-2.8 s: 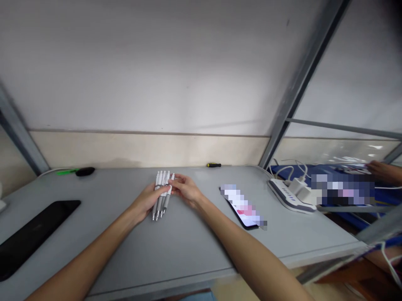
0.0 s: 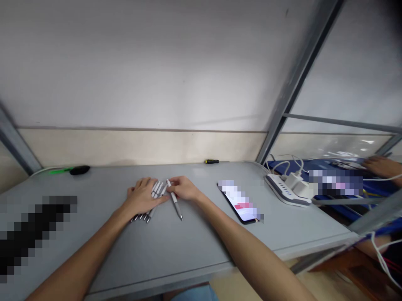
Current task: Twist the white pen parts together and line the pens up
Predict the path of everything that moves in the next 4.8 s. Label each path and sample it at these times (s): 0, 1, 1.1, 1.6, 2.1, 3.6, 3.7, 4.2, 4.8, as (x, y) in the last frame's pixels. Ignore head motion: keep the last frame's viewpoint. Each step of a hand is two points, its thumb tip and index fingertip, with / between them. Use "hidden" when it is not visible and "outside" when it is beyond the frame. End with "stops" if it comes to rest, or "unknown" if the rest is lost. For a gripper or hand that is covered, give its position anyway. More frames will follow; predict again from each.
bunch of white pens: (150, 199) (147, 201) (146, 201) (147, 200) (134, 196) stops
white pen with grey grip: (175, 200) (173, 201) (174, 201) (173, 202) (181, 192) (174, 184) (174, 184) (171, 180) (172, 189)
left hand: (167, 195)/(159, 181) (166, 194)/(161, 182) (166, 193)/(161, 182) (164, 191)/(161, 181) (160, 191)/(158, 180) (168, 186)/(171, 189) (169, 186)/(170, 190) (164, 183)/(164, 191) (170, 190)/(171, 191)
right hand: (168, 190)/(163, 190) (166, 194)/(157, 189) (167, 194)/(160, 192) (165, 194)/(160, 192) (177, 180)/(175, 176) (187, 179)/(185, 189) (186, 180)/(186, 191) (182, 181)/(179, 176) (174, 190)/(172, 186)

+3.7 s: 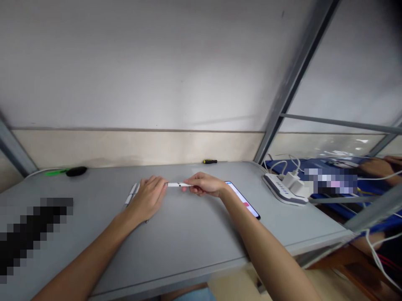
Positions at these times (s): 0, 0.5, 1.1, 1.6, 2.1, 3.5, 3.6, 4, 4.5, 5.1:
white pen with grey grip: (172, 185) (169, 181) (170, 190) (169, 188) (170, 189) (171, 177) (170, 178) (174, 184) (171, 190) (172, 185)
left hand: (167, 187)/(168, 191) (162, 184)/(163, 192) (168, 191)/(169, 192) (167, 188)/(167, 194) (166, 189)/(166, 196) (164, 182)/(170, 178) (165, 183)/(171, 179) (166, 187)/(174, 185) (167, 190)/(167, 196) (164, 182)/(163, 186)
right hand: (185, 181)/(184, 192) (180, 182)/(177, 177) (173, 191)/(170, 187) (170, 191)/(170, 193) (173, 191)/(170, 189) (189, 165)/(183, 169) (186, 168)/(183, 173) (182, 183)/(187, 190) (173, 194)/(174, 194) (176, 188)/(175, 190)

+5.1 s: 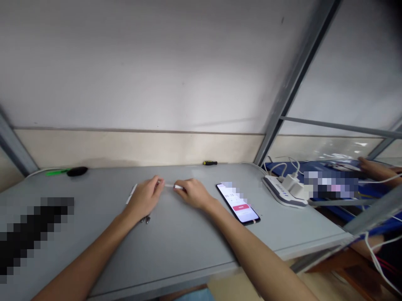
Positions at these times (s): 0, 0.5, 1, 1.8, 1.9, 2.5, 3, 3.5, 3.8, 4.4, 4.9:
white pen with grey grip: (173, 186) (172, 186) (173, 186) (173, 191) (175, 191) (180, 179) (202, 183) (201, 184) (201, 184) (201, 183) (199, 196)
left hand: (165, 183)/(164, 187) (163, 180)/(163, 188) (164, 182)/(163, 194) (162, 188)/(162, 197) (163, 189)/(164, 196) (169, 191)/(168, 194) (158, 192)/(157, 194) (158, 193)/(160, 194) (160, 194)/(161, 195) (161, 198)/(164, 195) (162, 193)/(166, 189)
right hand: (177, 189)/(176, 191) (176, 189)/(176, 191) (176, 190)/(175, 191) (174, 196)/(180, 201) (175, 198)/(179, 202) (196, 163)/(191, 163) (201, 159)/(201, 162) (197, 162)/(197, 162) (198, 162)/(197, 162) (198, 162)/(197, 162) (188, 180)/(190, 185)

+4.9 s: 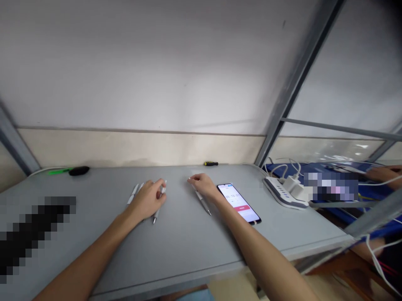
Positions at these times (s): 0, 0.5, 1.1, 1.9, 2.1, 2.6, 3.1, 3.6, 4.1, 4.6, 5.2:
white pen with grey grip: (200, 196) (201, 199) (203, 201) (207, 208) stops
white pen with grey grip: (160, 201) (157, 191) (160, 190) (167, 184) (166, 184) (167, 185) (166, 186) (169, 190) (170, 191) (169, 193) (172, 186)
left hand: (163, 194)/(167, 189) (161, 187)/(163, 185) (164, 188)/(165, 187) (165, 186)/(167, 187) (164, 185)/(164, 187) (160, 187)/(162, 193) (162, 187)/(161, 194) (168, 189)/(167, 194) (167, 189)/(166, 194) (165, 192)/(165, 197) (166, 189)/(172, 187)
right hand: (189, 180)/(190, 186) (197, 186)/(195, 186) (200, 188)/(199, 187) (178, 184)/(177, 188) (179, 181)/(180, 190) (180, 180)/(183, 192) (175, 189)/(172, 182) (173, 193)/(170, 190) (171, 195)/(169, 191) (173, 195)/(170, 191) (176, 186)/(173, 185)

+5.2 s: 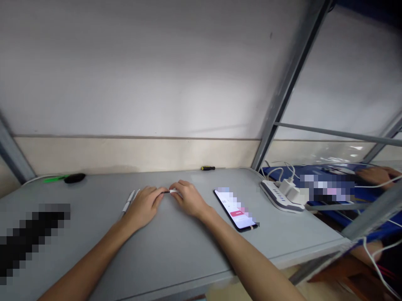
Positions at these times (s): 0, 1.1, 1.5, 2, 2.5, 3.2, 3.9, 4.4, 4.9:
left hand: (163, 194)/(169, 192) (161, 191)/(167, 190) (163, 194)/(166, 196) (163, 196)/(165, 200) (165, 197)/(169, 195) (163, 191)/(160, 192) (164, 193)/(162, 190) (164, 195)/(163, 191) (159, 195)/(162, 204)
right hand: (173, 192)/(170, 190) (177, 190)/(174, 190) (174, 196)/(167, 193) (170, 198)/(169, 195) (171, 195)/(167, 198) (173, 192)/(170, 193) (173, 191)/(170, 193) (173, 194)/(169, 195) (169, 198)/(171, 206)

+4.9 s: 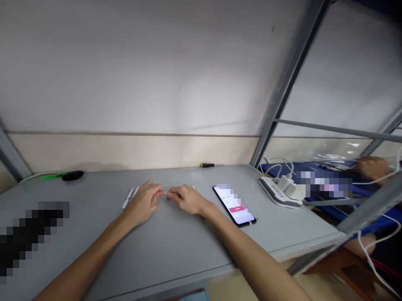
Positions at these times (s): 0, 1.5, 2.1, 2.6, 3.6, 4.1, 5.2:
white pen with grey grip: (166, 195) (196, 185) (197, 186) (191, 189) (195, 206) (200, 210) (200, 212)
white pen with grey grip: hidden (148, 205) (148, 205) (148, 205) (151, 206) (155, 207) (162, 188)
left hand: (158, 192)/(161, 200) (153, 196)/(149, 196) (154, 197)/(152, 197) (154, 197)/(152, 197) (154, 200)/(156, 199) (159, 199)/(161, 196) (161, 189)/(164, 191)
right hand: (169, 195)/(170, 203) (194, 166)/(193, 166) (194, 166)/(195, 167) (186, 174)/(185, 169) (188, 191)/(187, 187) (189, 192)/(187, 188) (175, 184)/(175, 194)

